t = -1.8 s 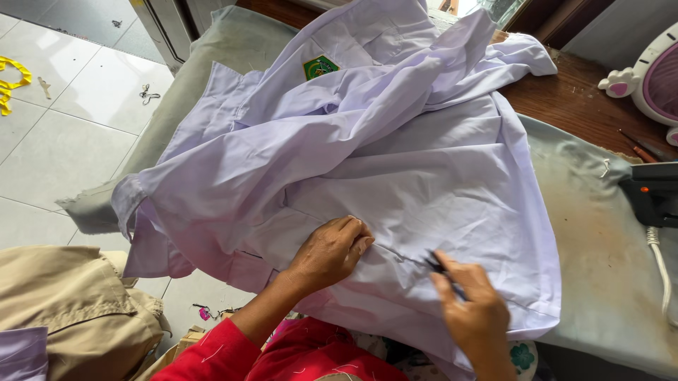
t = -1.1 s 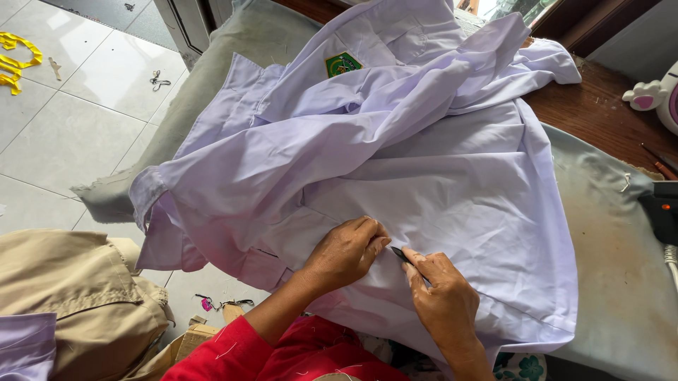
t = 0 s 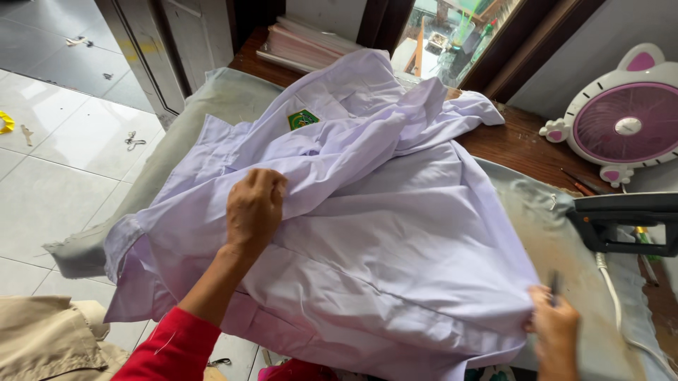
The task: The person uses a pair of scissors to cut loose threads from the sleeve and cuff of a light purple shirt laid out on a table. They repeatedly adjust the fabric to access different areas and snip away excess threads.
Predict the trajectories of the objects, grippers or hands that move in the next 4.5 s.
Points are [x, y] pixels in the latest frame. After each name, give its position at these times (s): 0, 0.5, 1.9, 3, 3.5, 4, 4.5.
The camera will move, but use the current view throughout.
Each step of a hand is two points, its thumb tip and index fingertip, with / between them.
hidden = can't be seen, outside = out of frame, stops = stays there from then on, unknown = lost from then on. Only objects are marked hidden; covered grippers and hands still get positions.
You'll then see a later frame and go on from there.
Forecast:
light purple shirt: [334, 212] [347, 220] [349, 215] [360, 212] [348, 216] stops
small black thread scissors: [554, 288] [631, 369] [443, 331] [469, 337] [455, 327] [425, 367] [439, 324]
left hand: [278, 185]/[278, 184] [293, 238]/[284, 227] [403, 248]/[410, 229] [431, 312]/[431, 293] [411, 296]/[421, 288] [416, 306]/[417, 295] [416, 306]/[410, 280]
right hand: [532, 288]/[535, 289] [613, 352]/[615, 345] [423, 313]/[426, 329] [462, 321]/[467, 295] [430, 310]/[435, 295] [416, 360]/[406, 349] [440, 335]/[444, 314]

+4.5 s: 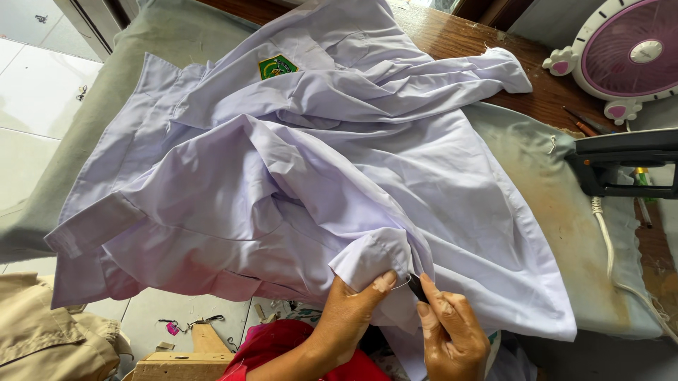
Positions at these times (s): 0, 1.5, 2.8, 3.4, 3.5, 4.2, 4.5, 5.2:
light purple shirt: [309, 169] [304, 170] [308, 172] [315, 173] [316, 174] [319, 174] [314, 173] [327, 175]
small black thread scissors: [420, 290] [452, 320] [448, 336] [436, 343] [433, 337] [450, 355] [430, 343] [460, 321]
left hand: [394, 273]/[388, 243] [369, 264]/[376, 257] [393, 291]/[405, 283] [388, 291]/[403, 290] [391, 293]/[405, 295] [404, 302]/[411, 282] [407, 303]/[415, 302] [380, 260]/[390, 282]
right hand: [421, 302]/[425, 279] [424, 306]/[421, 310] [433, 317]/[429, 319] [426, 345]/[433, 331] [428, 343]/[432, 330] [426, 344]/[434, 341] [411, 338]/[406, 341] [435, 312]/[432, 289]

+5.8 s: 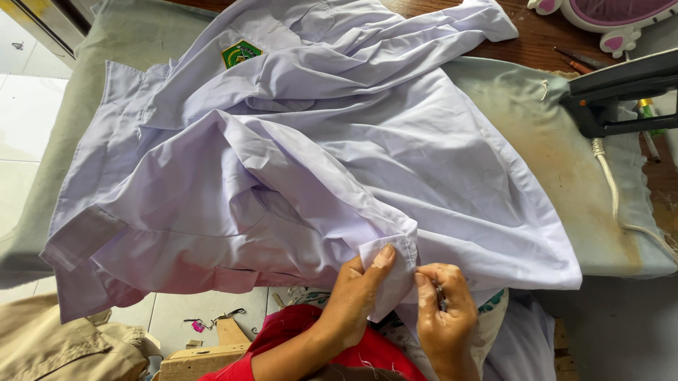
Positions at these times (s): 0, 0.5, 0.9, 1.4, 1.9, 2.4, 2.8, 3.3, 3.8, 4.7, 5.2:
small black thread scissors: [441, 297] [462, 336] [447, 292] [444, 336] [447, 295] [447, 293] [449, 295] [451, 309] [461, 307] [461, 303] [461, 300]
left hand: [390, 249]/[409, 256] [394, 251]/[408, 271] [420, 279]/[430, 259] [401, 258]/[416, 260] [400, 254]/[414, 269] [411, 267]/[429, 282] [412, 268]/[425, 287] [417, 273]/[437, 279] [424, 291]/[421, 310] [396, 252]/[401, 272] [407, 267]/[423, 286]
right hand: [423, 277]/[419, 274] [435, 329]/[434, 343] [430, 272]/[434, 269] [418, 336]/[417, 343] [437, 296]/[444, 281] [439, 291]/[447, 279] [440, 291]/[446, 280] [438, 298]/[433, 286] [441, 282]/[443, 280] [451, 307]/[454, 291] [452, 304]/[457, 291]

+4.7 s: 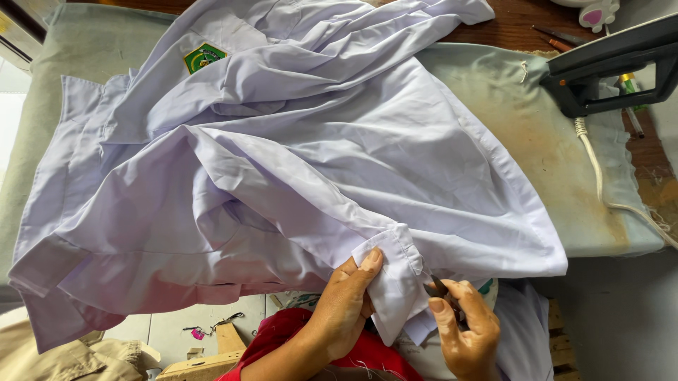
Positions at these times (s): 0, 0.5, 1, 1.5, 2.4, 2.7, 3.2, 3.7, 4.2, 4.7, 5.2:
small black thread scissors: [445, 297] [445, 295] [469, 330] [463, 295] [456, 269] [449, 283] [455, 308] [432, 297] [438, 289] [436, 311] [458, 300]
left hand: [376, 251]/[382, 270] [387, 265]/[404, 284] [386, 270]/[406, 298] [313, 230]/[329, 227] [304, 231]/[349, 225] [360, 303]/[349, 231] [385, 270]/[397, 259] [382, 268]/[390, 248] [383, 273]/[393, 250] [386, 278]/[404, 272] [368, 285]/[377, 269]
right hand: [435, 302]/[438, 285] [435, 300]/[440, 285] [437, 322]/[446, 312] [444, 276]/[422, 279] [454, 276]/[426, 271] [433, 277]/[430, 276] [427, 283]/[428, 279] [442, 299]/[430, 288] [432, 289]/[432, 276] [419, 302]/[411, 303] [432, 297]/[417, 289]

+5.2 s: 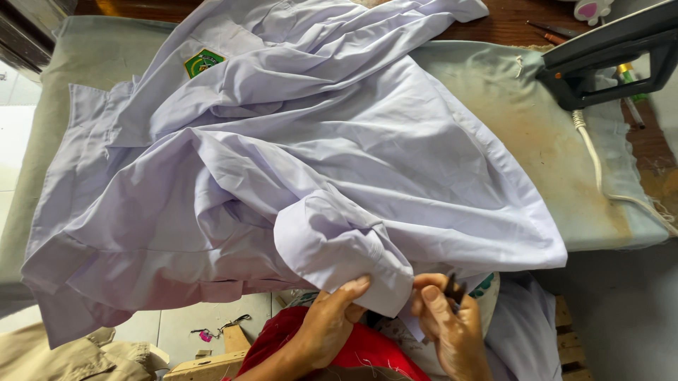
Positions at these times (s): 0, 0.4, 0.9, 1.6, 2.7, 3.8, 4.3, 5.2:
light purple shirt: [271, 163] [276, 163] [266, 166] [269, 168] [265, 177] [239, 173] stops
small black thread scissors: [453, 293] [415, 305] [412, 314] [387, 334] [394, 278] [300, 184] [304, 182] [348, 209]
left hand: [364, 280]/[373, 264] [322, 291]/[321, 258] [279, 292]/[292, 271] [360, 318]/[356, 299] [337, 315]/[333, 300] [282, 196]/[276, 170] [287, 196]/[281, 179] [291, 196]/[288, 180]
right hand: [427, 291]/[414, 284] [386, 306]/[387, 310] [382, 316]/[386, 323] [357, 329]/[365, 337] [363, 289]/[361, 297] [297, 189]/[303, 172] [303, 184]/[306, 168] [318, 207]/[322, 218]

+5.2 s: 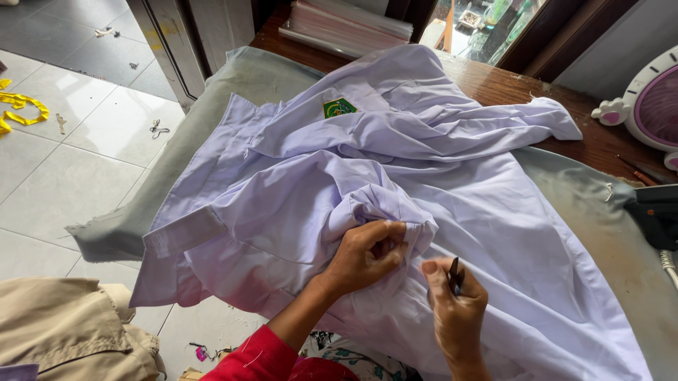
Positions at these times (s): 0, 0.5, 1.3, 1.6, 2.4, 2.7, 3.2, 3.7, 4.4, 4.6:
light purple shirt: [366, 212] [369, 218] [373, 214] [369, 211] [383, 214] [392, 214] [387, 209] [377, 205] stops
small black thread scissors: [456, 277] [466, 274] [657, 339] [647, 349] outside outside [574, 346] [548, 324] outside outside
left hand: [403, 248]/[407, 234] [422, 300]/[425, 296] [309, 289]/[306, 235] [243, 241]/[268, 225] [467, 304]/[493, 290] [546, 294]/[528, 294] [512, 305]/[530, 289] [508, 301]/[530, 294] [512, 295]/[529, 286] [507, 286]/[530, 284]
right hand: [426, 267]/[425, 278] [443, 270]/[454, 253] [633, 307]/[644, 298] [612, 335]/[621, 348] [518, 367]/[544, 356] [566, 373]/[576, 352] [557, 322]/[554, 313] [536, 302]/[532, 304] outside/[533, 354] outside/[550, 356]

